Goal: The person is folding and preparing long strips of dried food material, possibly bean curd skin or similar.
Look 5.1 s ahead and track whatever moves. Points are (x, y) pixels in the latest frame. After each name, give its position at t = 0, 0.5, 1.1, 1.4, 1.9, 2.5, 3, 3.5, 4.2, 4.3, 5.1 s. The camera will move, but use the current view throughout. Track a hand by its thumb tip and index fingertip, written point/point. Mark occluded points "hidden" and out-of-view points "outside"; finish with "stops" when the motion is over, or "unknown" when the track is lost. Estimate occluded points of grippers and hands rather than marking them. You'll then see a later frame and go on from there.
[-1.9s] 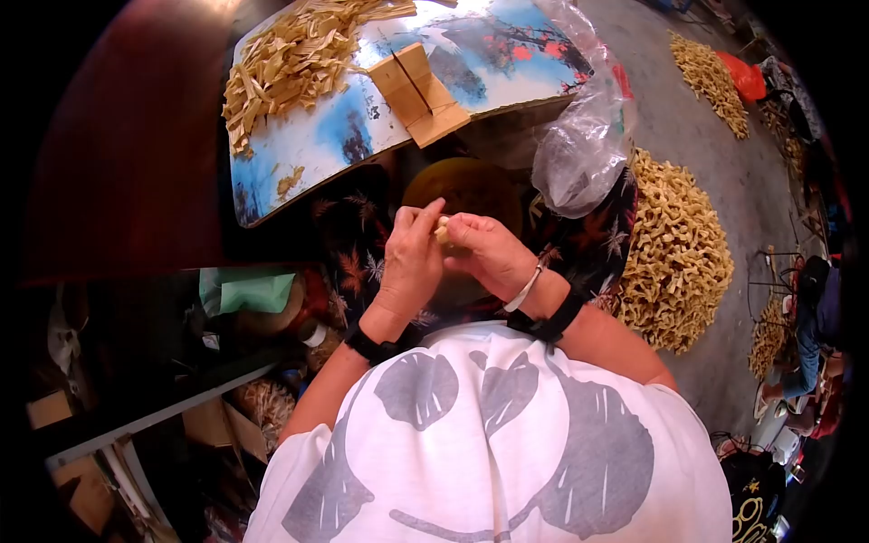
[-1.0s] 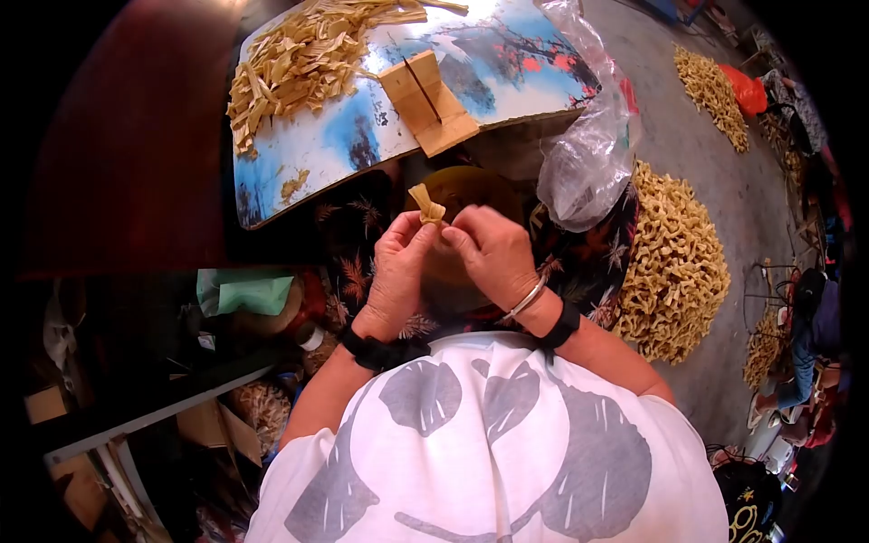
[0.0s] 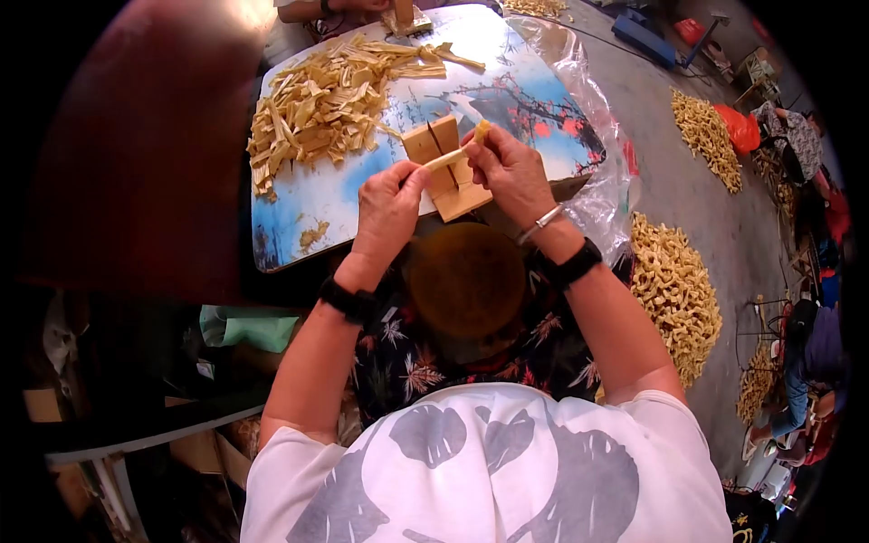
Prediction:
yellow bean curd skin strip: (445, 159) (396, 166) (458, 277) (461, 287) (474, 299) (475, 284) (454, 276) (476, 287) (463, 246) (454, 217) (450, 209)
left hand: (423, 171)/(424, 181) (390, 170)/(404, 179) (450, 271)/(452, 272) (472, 297)/(475, 293) (459, 293)/(474, 271) (467, 292)/(468, 280) (461, 286)/(458, 271) (465, 300)/(472, 303) (436, 261)/(438, 260) (429, 231)/(429, 232) (451, 211)/(456, 208)
right hand: (467, 147)/(465, 150) (479, 154)/(478, 151) (474, 257)/(469, 256) (476, 307)/(476, 304) (473, 282)/(474, 285) (485, 275)/(468, 280) (474, 293)/(479, 292) (474, 266)/(476, 271) (480, 227)/(472, 231) (479, 198)/(473, 203) (463, 216)/(466, 218)

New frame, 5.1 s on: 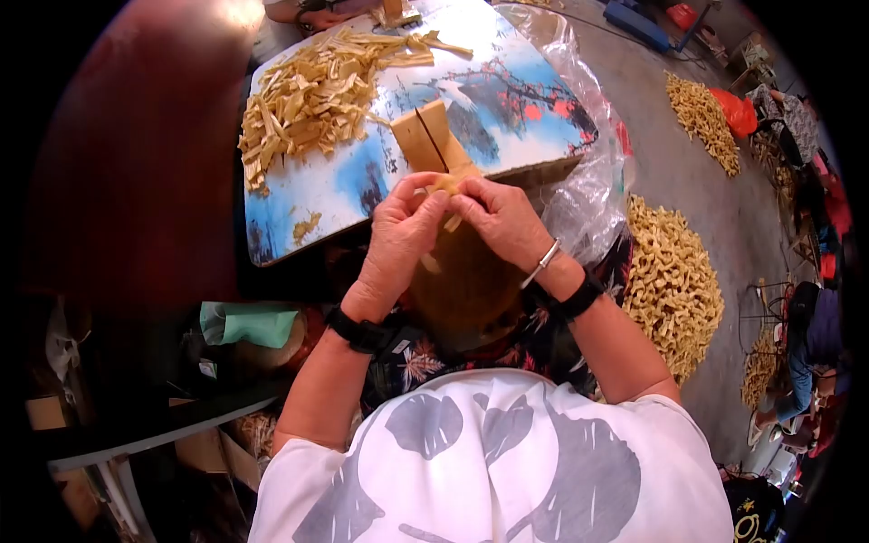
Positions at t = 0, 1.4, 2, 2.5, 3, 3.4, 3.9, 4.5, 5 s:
yellow bean curd skin strip: (440, 193) (473, 292) (463, 287) (465, 265) (445, 259) (451, 252) (464, 255) (437, 149) (389, 152)
left hand: (440, 194)/(445, 191) (448, 288)/(462, 279) (452, 280)/(463, 272) (455, 276)/(452, 270) (443, 267)/(447, 255) (457, 274)/(464, 261) (451, 276)/(452, 284) (416, 160)/(415, 168) (380, 155)/(392, 163)
right hand: (454, 198)/(457, 201) (481, 274)/(477, 281) (464, 284)/(455, 285) (466, 276)/(462, 269) (480, 281)/(480, 274) (452, 266)/(455, 249) (453, 271)/(451, 275) (455, 131)/(459, 136) (467, 141)/(475, 140)

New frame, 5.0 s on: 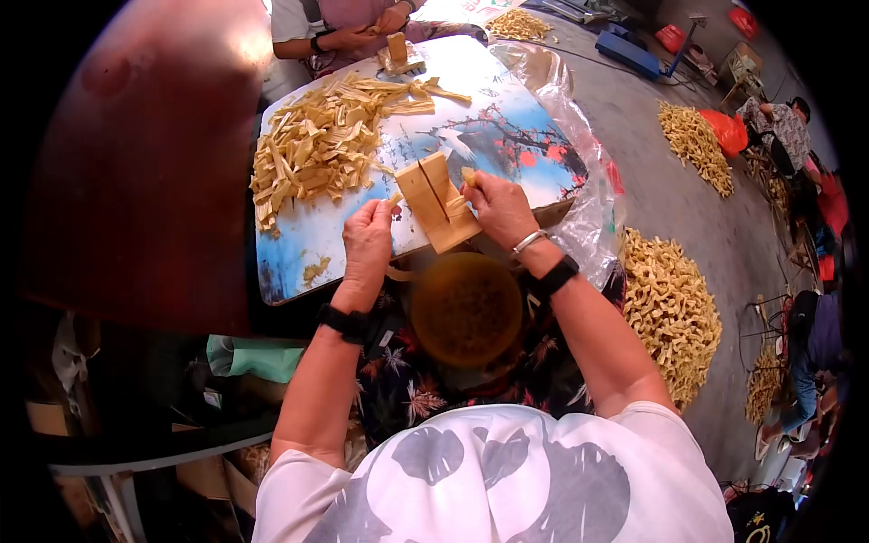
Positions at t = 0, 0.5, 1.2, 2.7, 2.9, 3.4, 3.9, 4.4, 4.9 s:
yellow bean curd skin strip: (394, 202) (434, 263) (467, 331) (450, 321) (458, 302) (461, 307) (466, 325) (463, 311) (462, 313)
left hand: (385, 205)/(397, 212) (441, 262)/(436, 263) (457, 315)/(465, 315) (433, 311)/(438, 312) (430, 309)/(443, 299) (461, 326)/(466, 315) (453, 330)/(460, 324) (453, 334)/(455, 333) (449, 322)/(454, 327)
right hand: (466, 191)/(473, 190) (439, 302)/(448, 286) (479, 328)/(476, 323) (468, 329)/(473, 329) (472, 322)/(470, 326) (469, 306)/(468, 300) (471, 303)/(461, 310) (459, 325)/(463, 316) (466, 295)/(466, 298)

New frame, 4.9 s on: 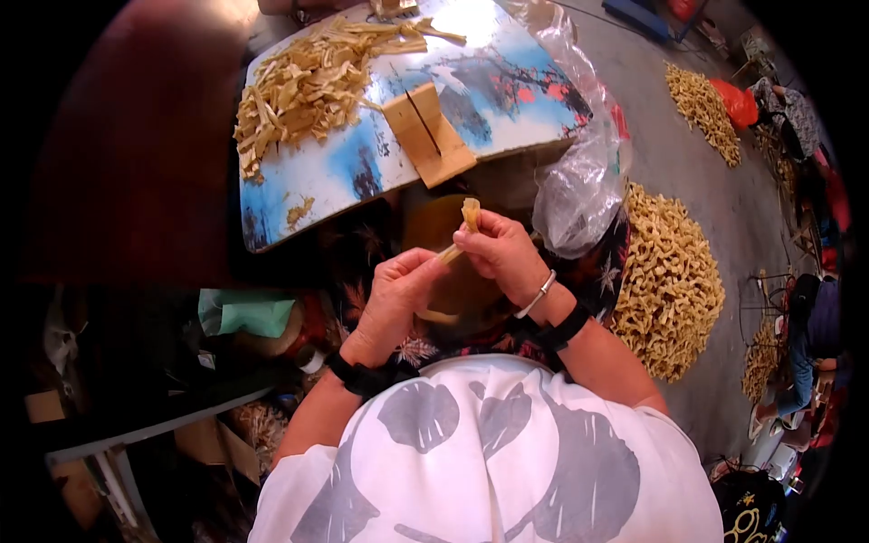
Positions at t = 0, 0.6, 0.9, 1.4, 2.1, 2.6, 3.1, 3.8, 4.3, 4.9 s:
yellow bean curd skin strip: (454, 250) (421, 121) (389, 201) (460, 212) (472, 267) (458, 267) (449, 258) (446, 249) (461, 256) (464, 248)
left hand: (439, 259)/(445, 265) (409, 119)/(409, 123) (381, 147)/(395, 152) (414, 231)/(430, 235) (450, 274)/(461, 263) (447, 267)/(458, 255) (438, 257)/(442, 256) (453, 265)/(453, 248) (459, 270)/(457, 259) (453, 262)/(462, 271)
right hand: (458, 229)/(458, 233) (437, 111)/(444, 111) (464, 143)/(470, 138) (451, 223)/(452, 216) (473, 257)/(473, 251) (462, 266)/(456, 267) (457, 253)/(450, 269) (458, 252)/(467, 236) (461, 248)/(460, 246) (460, 249)/(464, 257)

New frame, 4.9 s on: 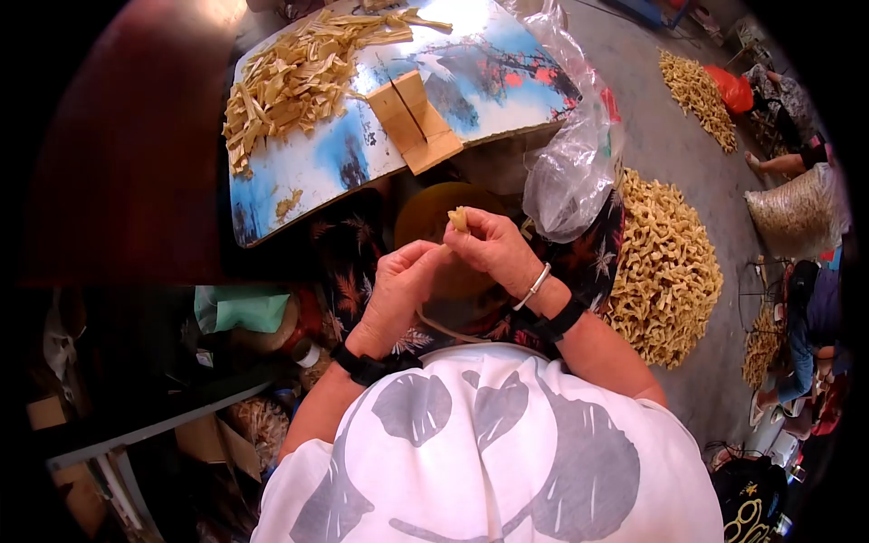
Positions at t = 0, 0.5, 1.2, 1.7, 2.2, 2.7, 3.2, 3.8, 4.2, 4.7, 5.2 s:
yellow bean curd skin strip: (452, 233) (418, 149) (377, 214) (444, 206) (471, 238) (456, 262) (444, 261) (439, 253) (434, 228) (445, 231) (441, 255)
left hand: (441, 248)/(451, 257) (406, 147)/(416, 163) (369, 143)/(381, 139) (425, 226)/(426, 216) (433, 259)/(440, 247) (441, 255)/(451, 230) (431, 252)/(436, 241) (427, 245)/(430, 251) (403, 224)/(420, 217) (453, 254)/(460, 264) (429, 263)/(430, 277)
right hand: (448, 235)/(452, 243) (429, 125)/(428, 135) (442, 126)/(441, 134) (436, 210)/(437, 202) (452, 262)/(454, 254) (458, 238)/(452, 246) (451, 258)/(444, 264) (453, 259)/(448, 267) (461, 254)/(458, 254) (438, 233)/(441, 233) (452, 245)/(460, 239)

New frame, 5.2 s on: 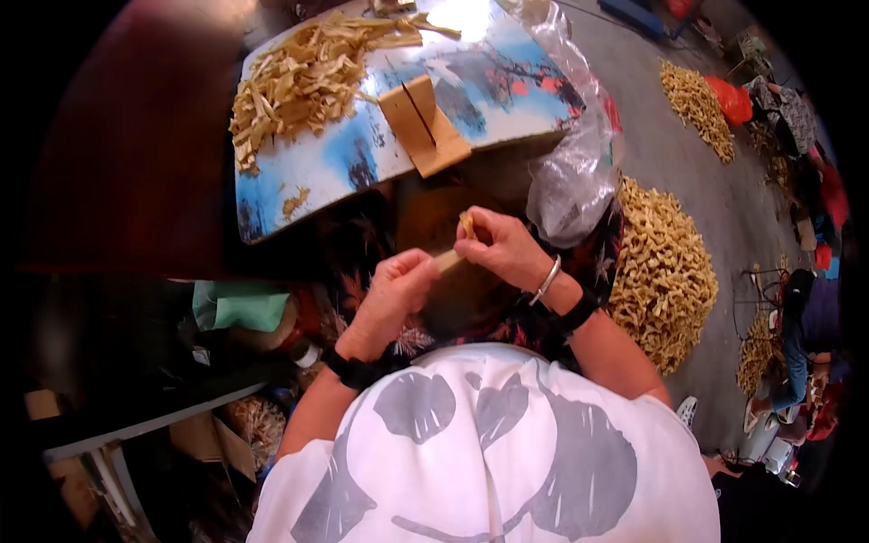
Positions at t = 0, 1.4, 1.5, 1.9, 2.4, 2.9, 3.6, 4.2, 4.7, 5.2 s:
yellow bean curd skin strip: (448, 257) (246, 92) (260, 99) hidden hidden hidden hidden hidden hidden hidden
long yellow bean curd skin strip: hidden hidden hidden (609, 310) (617, 283) (693, 234) (449, 163) (549, 217) (438, 204) (438, 204)
left hand: (436, 264)/(437, 277) (241, 85)/(235, 76) (256, 97)/(252, 89) (433, 236)/(442, 232) (454, 268)/(462, 268) (639, 314)/(662, 251) (181, 58)/(245, 3) (528, 212)/(549, 149) (362, 202)/(368, 171) (362, 217)/(361, 197)
right hand: (459, 247)/(466, 242) (525, 223)/(527, 205) (588, 224)/(587, 214) (623, 321)/(617, 321) (629, 281)/(629, 286) (787, 191)/(781, 161) (562, 301)/(571, 290) (562, 209)/(567, 168) (655, 271)/(658, 254) (684, 251)/(703, 240)

